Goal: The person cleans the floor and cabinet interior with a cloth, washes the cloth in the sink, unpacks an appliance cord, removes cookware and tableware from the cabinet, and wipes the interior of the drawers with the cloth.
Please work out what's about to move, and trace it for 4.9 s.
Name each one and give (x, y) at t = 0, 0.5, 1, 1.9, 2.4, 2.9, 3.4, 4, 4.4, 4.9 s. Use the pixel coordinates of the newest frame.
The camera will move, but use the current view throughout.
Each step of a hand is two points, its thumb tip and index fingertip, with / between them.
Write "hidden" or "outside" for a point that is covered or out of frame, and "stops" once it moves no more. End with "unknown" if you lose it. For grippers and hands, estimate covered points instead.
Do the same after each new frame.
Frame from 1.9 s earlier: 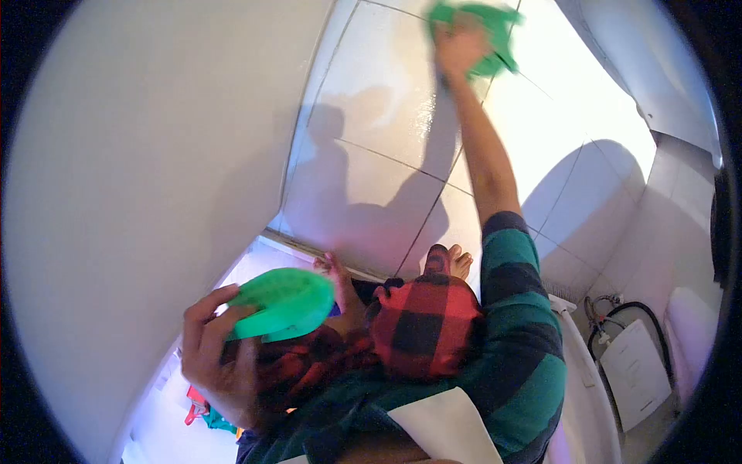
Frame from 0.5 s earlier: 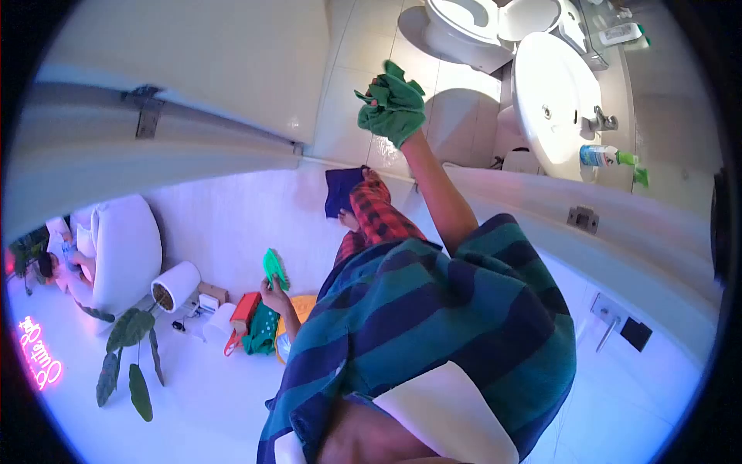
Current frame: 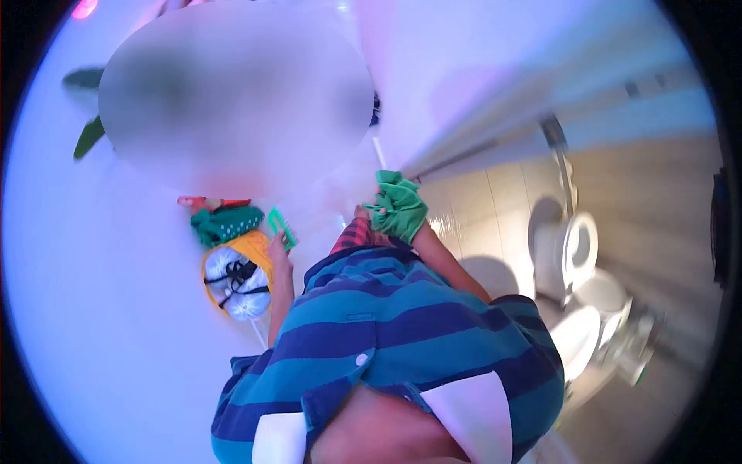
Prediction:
green cleaning cloth: (398, 205) (317, 82) outside outside outside (586, 33) stops
green scrub brush: (282, 229) hidden hidden hidden outside outside outside outside outside outside
white cabinet door: hidden hidden hidden (535, 66) (535, 66) (535, 66) (552, 7) outside stops
chrome faucet: hidden hidden hidden hidden (643, 54) (643, 54) (643, 54) (643, 54) (643, 54) (638, 32)
left hand: (280, 231)/(283, 231) (282, 84)/(297, 83) outside outside outside outside outside outside outside outside
right hand: (383, 193)/(381, 189) (272, 23)/(262, 28) outside outside outside outside outside outside (626, 44)/(626, 49) (631, 49)/(634, 53)

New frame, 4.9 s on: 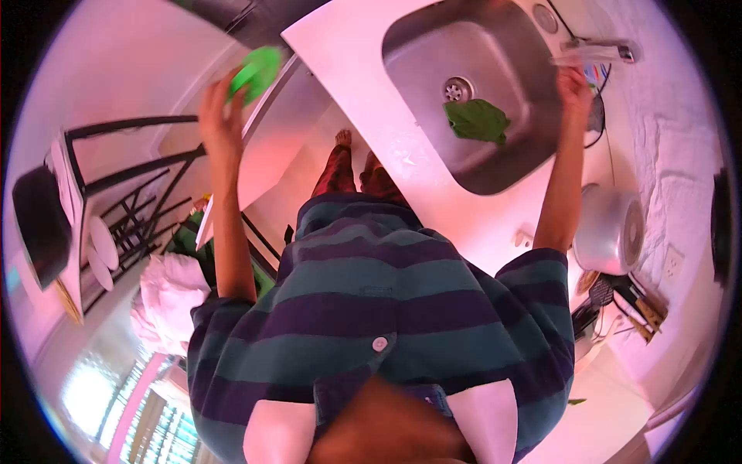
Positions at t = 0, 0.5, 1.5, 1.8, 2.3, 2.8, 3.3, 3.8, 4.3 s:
green cleaning cloth: (478, 121) (482, 119) (523, 84) (494, 83) (513, 82) (504, 67) (512, 75) (520, 83) (513, 88)
green scrub brush: (256, 74) (363, 25) (339, 28) stops
chrome faucet: (595, 51) (614, 60) (614, 60) (614, 60) (614, 60) (593, 57) stops
left hand: (241, 90)/(238, 70) (384, 10)/outside (504, 74)/(500, 75) (516, 69)/(509, 70) (555, 55)/(550, 68) (566, 46)/(561, 40) (542, 54)/(538, 60) (530, 103)/(522, 90) (514, 80)/(512, 89)
right hand: (577, 70)/(575, 55) (453, 114)/(462, 117) (558, 64)/(551, 56) (529, 63)/(526, 57) (528, 57)/(540, 43) (505, 69)/(513, 50) (514, 75)/(525, 61) (520, 100)/(498, 86) (545, 68)/(538, 58)

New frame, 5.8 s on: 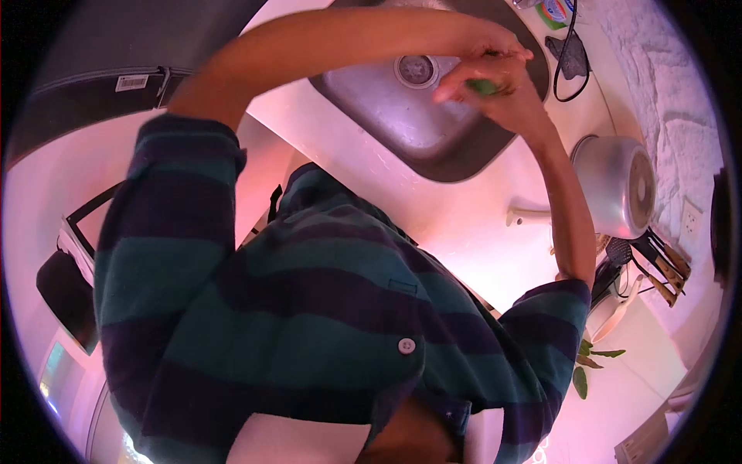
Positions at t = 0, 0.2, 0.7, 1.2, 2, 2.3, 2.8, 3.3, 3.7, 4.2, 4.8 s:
green cleaning cloth: (483, 85) (458, 96) (385, 119) (294, 158) (291, 265) (290, 249) (352, 236) (385, 144) (423, 127) (386, 142) (333, 104)
green scrub brush: (273, 44) (273, 44) (273, 44) (273, 44) (273, 44) (273, 44) (318, 10) (218, 134) (299, 132) (302, 145) (316, 148)
left hand: (518, 62)/(507, 65) (524, 86)/(501, 82) (479, 97)/(468, 97) (245, 138)/(258, 126) (288, 274)/(287, 264) (327, 290)/(328, 276) (263, 71)/(270, 64) (252, 182)/(241, 177) (297, 153)/(293, 146) (295, 164)/(293, 157) (306, 163)/(304, 157)
right hand: (445, 83)/(452, 86) (409, 110)/(435, 103) (390, 115)/(402, 108) (415, 132)/(422, 102) (307, 268)/(319, 264) (360, 241)/(365, 231) (348, 231)/(345, 211) (381, 140)/(392, 135) (417, 121)/(428, 117) (377, 138)/(381, 128) (320, 107)/(322, 94)

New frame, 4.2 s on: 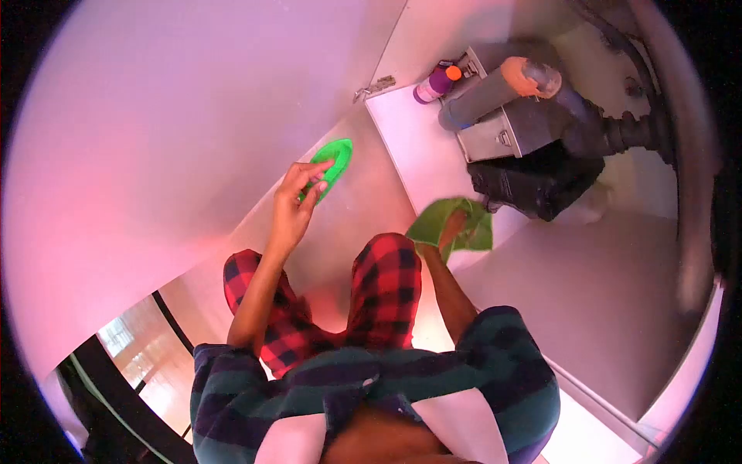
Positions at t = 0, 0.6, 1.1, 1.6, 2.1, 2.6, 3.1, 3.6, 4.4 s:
green cleaning cloth: (452, 225) (400, 131) (405, 136) (488, 232) (529, 134) (564, 83) (507, 92) (536, 137) (528, 128)
green scrub brush: (328, 167) (342, 185) (342, 193) (311, 216) (325, 210) (316, 205) (368, 194) (425, 181) (508, 63)
left hand: (323, 185)/(330, 164) (335, 200)/(341, 183) (338, 208)/(344, 193) (310, 229)/(312, 211) (319, 223)/(319, 206) (313, 205)/(314, 188) (364, 198)/(374, 180) (416, 190)/(431, 171) (521, 44)/(524, 27)
right hand: (439, 214)/(455, 202) (376, 126)/(391, 106) (393, 160)/(386, 140) (502, 236)/(508, 232) (517, 88)/(532, 91) (522, 80)/(532, 77) (499, 94)/(505, 78) (542, 111)/(545, 113) (515, 126)/(524, 113)

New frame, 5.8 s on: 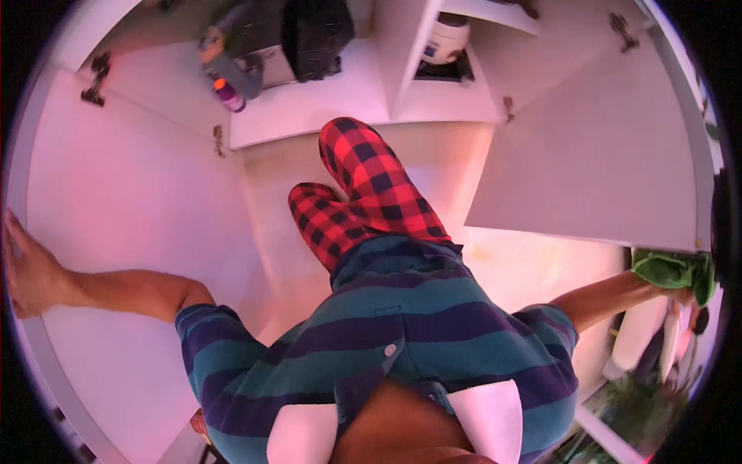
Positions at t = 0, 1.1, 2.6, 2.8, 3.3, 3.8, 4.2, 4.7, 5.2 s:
green cleaning cloth: (675, 273) (474, 109) (467, 104) stops
white cabinet door: (133, 238) (144, 200) (245, 198) stops
white cabinet door: (597, 157) (589, 134) stops
coiled black power cord: hidden hidden (414, 107) (407, 116) (424, 108) (426, 114) (422, 120) (466, 148) (455, 147)
clear plastic bag: hidden hidden (407, 109) (396, 112) (416, 103) (424, 114) (409, 116) (486, 175) (481, 172)
right hand: (702, 227)/(708, 214) (473, 95)/(476, 92) (430, 107)/(428, 100) (412, 119)/(404, 101) (419, 118)/(413, 101) (450, 94)/(428, 92) (424, 104)/(419, 101) (518, 155)/(517, 145) (497, 141)/(499, 135)

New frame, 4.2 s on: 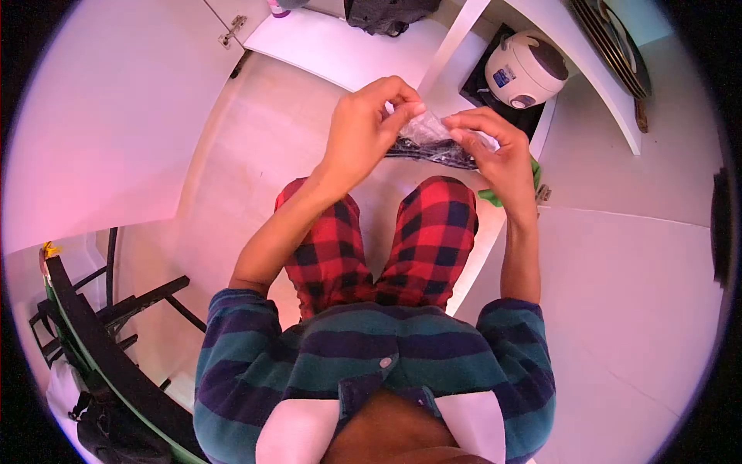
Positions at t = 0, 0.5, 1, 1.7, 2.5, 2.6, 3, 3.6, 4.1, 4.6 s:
coiled black power cord: (431, 152) (434, 284) (407, 265) (416, 158) (393, 271) (385, 271) (446, 135) (439, 140) (457, 133) (512, 137)
clear plastic bag: (432, 137) (443, 338) (444, 330) (422, 155) (429, 340) (418, 347) (452, 145) (426, 183) (416, 162) (386, 75)
left hand: (424, 114)/(417, 110) (387, 313)/(384, 315) (419, 296)/(409, 303) (407, 142)/(401, 141) (388, 279)/(367, 268) (387, 275)/(366, 264) (403, 120)/(385, 122) (423, 182)/(428, 149) (388, 142)/(412, 126) (388, 39)/(373, 24)
right hand: (455, 132)/(452, 121) (509, 414)/(534, 380) (506, 339)/(526, 320) (438, 117)/(435, 122) (561, 372)/(566, 349) (577, 316)/(573, 306) (531, 125)/(519, 122) (465, 129)/(472, 122) (480, 127)/(471, 112) (523, 141)/(516, 122)

